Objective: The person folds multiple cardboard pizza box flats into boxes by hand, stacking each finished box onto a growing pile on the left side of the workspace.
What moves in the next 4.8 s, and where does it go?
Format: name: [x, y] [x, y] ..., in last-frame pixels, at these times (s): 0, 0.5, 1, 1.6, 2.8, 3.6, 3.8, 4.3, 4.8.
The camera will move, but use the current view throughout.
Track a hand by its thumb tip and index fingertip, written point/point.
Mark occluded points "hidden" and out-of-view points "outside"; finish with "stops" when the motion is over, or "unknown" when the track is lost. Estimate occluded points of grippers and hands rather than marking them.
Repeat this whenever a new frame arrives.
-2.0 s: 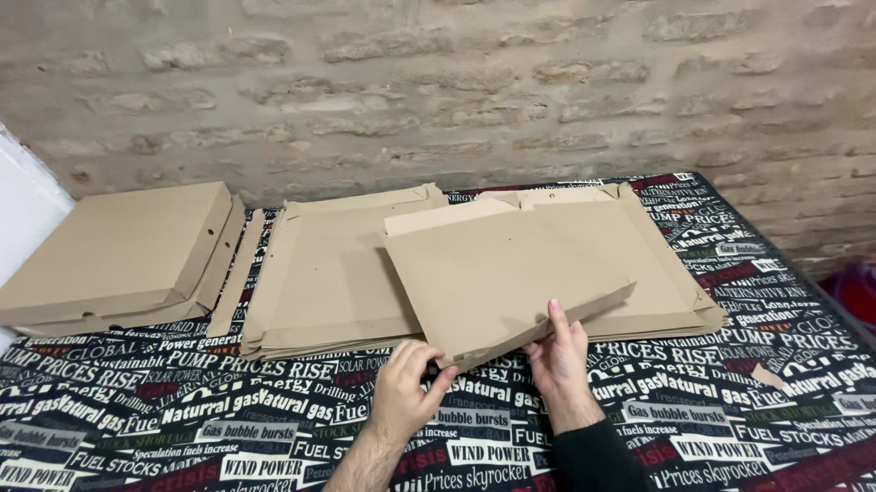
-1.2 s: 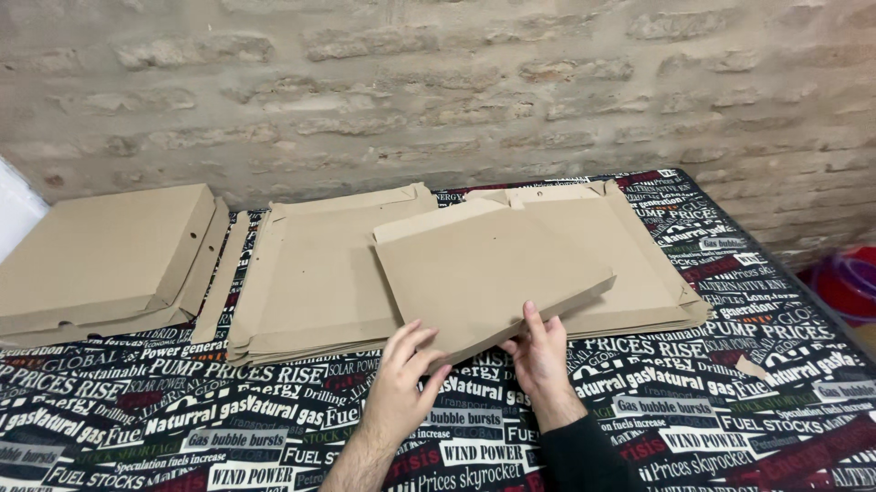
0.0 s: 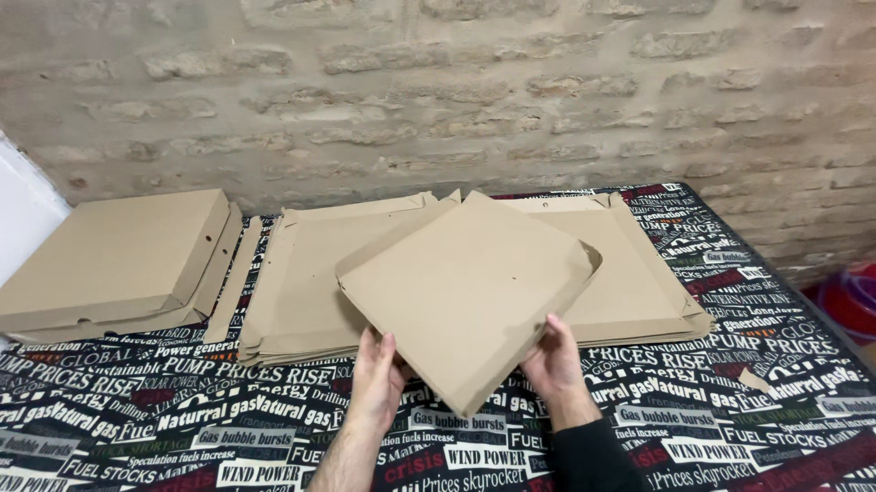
brown cardboard pizza box base: [468, 298] [441, 306] [455, 342] [503, 273] [496, 281] [478, 282] [462, 287] [416, 307] [357, 307]
left hand: [385, 334]/[364, 316] [360, 328]/[347, 320] [355, 330]/[355, 323] [429, 365]/[417, 340] [458, 381]/[455, 378] [401, 340]/[398, 328] [398, 339]/[401, 327] [373, 352]/[357, 347] [379, 389]/[385, 388]
right hand: [549, 315]/[537, 304] [617, 309]/[545, 288] [566, 307]/[550, 304] [566, 305]/[558, 301] [530, 312]/[538, 307] [536, 320]/[536, 300] [540, 318]/[534, 312] [520, 311]/[510, 304] [507, 316]/[496, 304]

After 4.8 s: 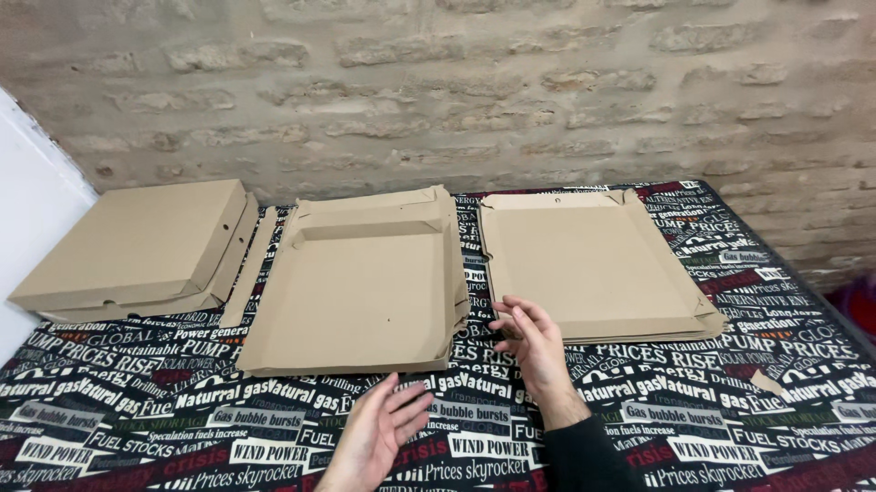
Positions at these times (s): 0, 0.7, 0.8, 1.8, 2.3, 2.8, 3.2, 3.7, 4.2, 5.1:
brown cardboard pizza box lid: [589, 265] [588, 265] [589, 264] [608, 287] [621, 299] [610, 302] [562, 324] [517, 310] [487, 293] [509, 330]
left hand: [387, 376]/[393, 375] [451, 425]/[453, 432] [452, 426]/[454, 432] [503, 356]/[496, 332] [541, 347]/[540, 341] [547, 362]/[534, 349] [464, 365]/[443, 351] [393, 350]/[348, 323] [430, 323]/[399, 302] [378, 314]/[419, 309]
right hand: [515, 310]/[505, 297] [535, 341]/[543, 319] [538, 339]/[546, 317] [603, 314]/[604, 297] [598, 339]/[595, 326] [585, 394]/[592, 383] [669, 383]/[644, 358] [636, 332]/[609, 326] [610, 317]/[582, 306] [640, 308]/[615, 288]

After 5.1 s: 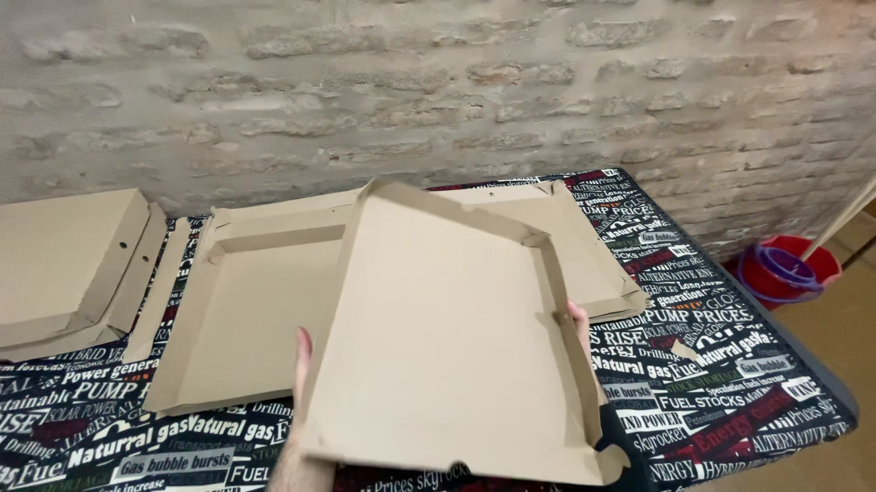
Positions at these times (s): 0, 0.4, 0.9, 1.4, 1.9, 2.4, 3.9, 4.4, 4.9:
brown cardboard pizza box lid: [449, 335] [487, 264] [478, 266] [471, 266] [461, 259] [463, 284] [496, 268] [488, 262] [531, 246]
left hand: [309, 333]/[356, 321] [453, 400]/[434, 362] [435, 378]/[431, 372] [441, 384]/[441, 377] [391, 352]/[378, 327] [348, 352]/[340, 326] [456, 399]/[456, 398] [458, 393]/[455, 394] [344, 388]/[332, 375]
right hand: [570, 300]/[547, 281] [548, 303]/[534, 293] [534, 312]/[523, 313] [527, 316]/[515, 302] [516, 333]/[510, 305] [619, 297]/[562, 278] [553, 303]/[547, 292] [540, 310]/[540, 303] [574, 303]/[579, 304]

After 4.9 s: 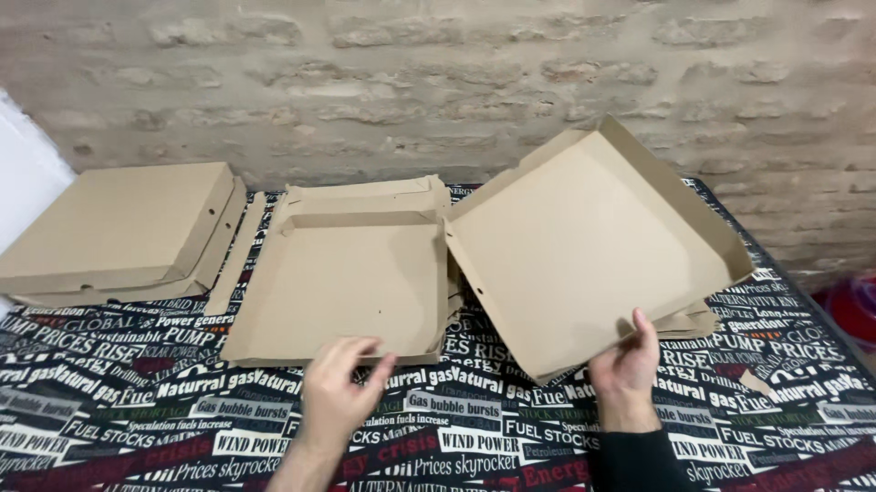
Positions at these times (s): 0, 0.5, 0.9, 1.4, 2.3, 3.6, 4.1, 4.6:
brown cardboard pizza box base: [349, 287] [349, 287] [347, 287] [341, 288] [311, 341] hidden hidden hidden
brown cardboard pizza box lid: [591, 247] [602, 194] [531, 135] [390, 136] [323, 255] [357, 282] stops
left hand: [393, 362]/[383, 349] [276, 367]/[253, 349] [291, 374]/[271, 353] [308, 379]/[267, 334] [293, 371]/[237, 328] [298, 381]/[274, 332] [297, 383]/[275, 335] [264, 352]/[259, 335]
right hand: [633, 311]/[638, 313] [641, 235]/[649, 232] [555, 152]/[565, 147] [414, 158]/[433, 133] [350, 298]/[338, 279] [477, 313]/[472, 294] [471, 332]/[471, 309] [452, 317]/[465, 311]

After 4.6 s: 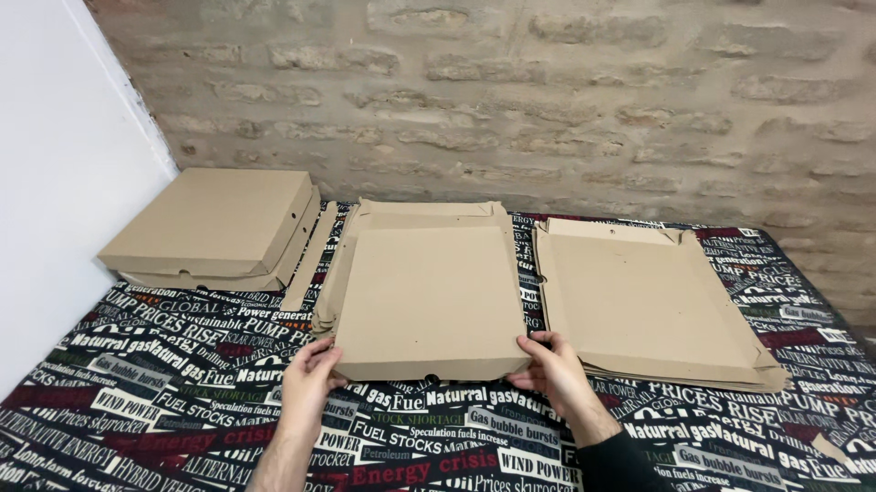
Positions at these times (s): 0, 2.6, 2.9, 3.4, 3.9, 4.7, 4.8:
brown cardboard pizza box lid: [428, 297] [206, 207] stops
brown cardboard pizza box base: [428, 215] [428, 215] [428, 215] [432, 265] [524, 320] [573, 300] [571, 297]
left hand: [339, 353]/[333, 337] [310, 262]/[289, 247] [433, 346]/[427, 319] [418, 333]/[426, 329] [451, 358]/[463, 351] [516, 377]/[497, 349] [515, 377]/[493, 353]
right hand: [519, 341]/[528, 337] [497, 375]/[490, 388] [491, 378]/[483, 386] [488, 372]/[485, 381] [639, 318]/[587, 309] [616, 323]/[611, 322] [614, 322]/[608, 324]

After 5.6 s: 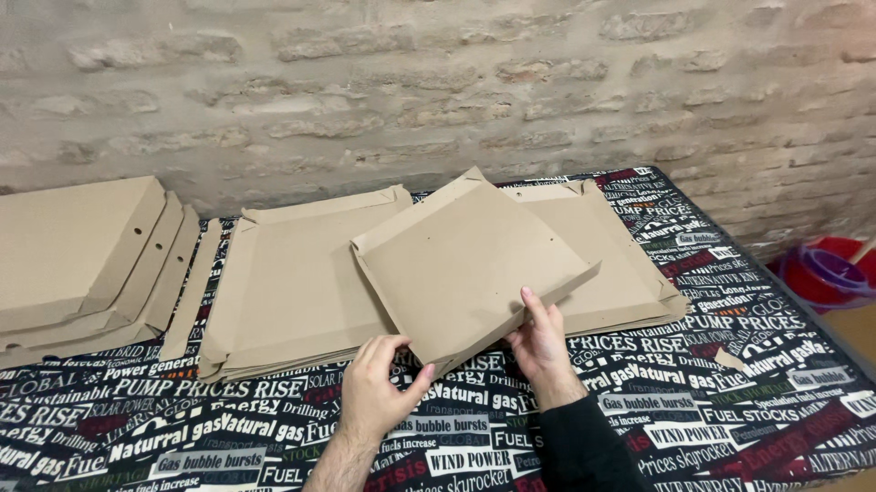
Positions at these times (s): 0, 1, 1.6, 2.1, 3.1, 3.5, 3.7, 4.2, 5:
brown cardboard pizza box base: [472, 271] [452, 323] [435, 286] [478, 265] [474, 268] [477, 264] [473, 266] [460, 302] [465, 302]
left hand: [433, 366]/[411, 343] [340, 318]/[331, 325] [338, 326]/[313, 309] [408, 350]/[404, 336] [417, 357]/[414, 344] [420, 358]/[416, 342] [382, 342]/[371, 319] [312, 333]/[334, 308] [326, 328]/[324, 322]
right hand: [526, 290]/[529, 289] [596, 281]/[531, 269] [517, 302]/[521, 295] [548, 284]/[545, 284] [550, 284]/[543, 282] [551, 285]/[541, 281] [565, 281]/[550, 272] [582, 278]/[547, 270] [583, 275]/[558, 265]

